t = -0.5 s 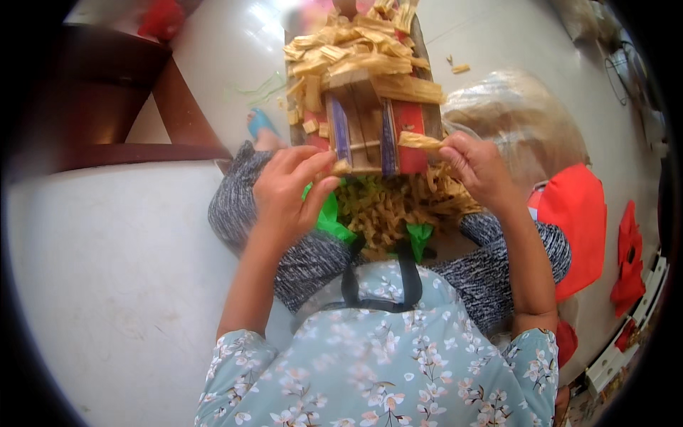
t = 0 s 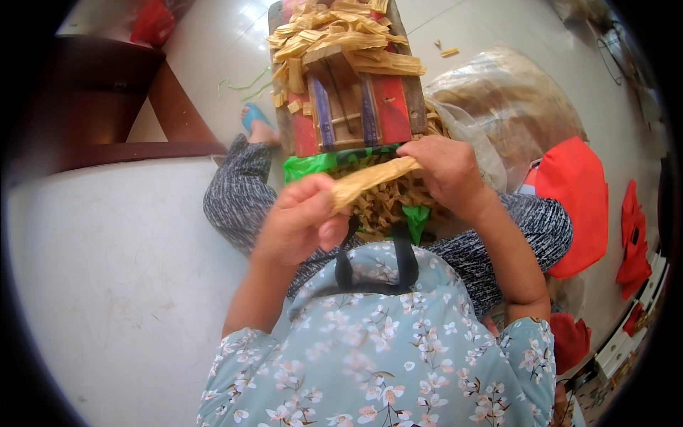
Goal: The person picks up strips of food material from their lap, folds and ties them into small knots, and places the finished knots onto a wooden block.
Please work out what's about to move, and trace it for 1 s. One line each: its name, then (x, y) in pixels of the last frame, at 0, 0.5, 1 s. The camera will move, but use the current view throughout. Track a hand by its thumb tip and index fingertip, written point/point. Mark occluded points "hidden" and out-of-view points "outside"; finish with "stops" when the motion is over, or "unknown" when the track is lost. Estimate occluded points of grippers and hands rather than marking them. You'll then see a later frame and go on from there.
yellow tofu skin strip: (374, 176) (396, 206) (390, 194)
left hand: (324, 189)/(338, 203) (388, 239)/(382, 225) (376, 210)/(379, 204)
right hand: (410, 167)/(401, 152) (395, 220)/(402, 238) (406, 199)/(399, 199)

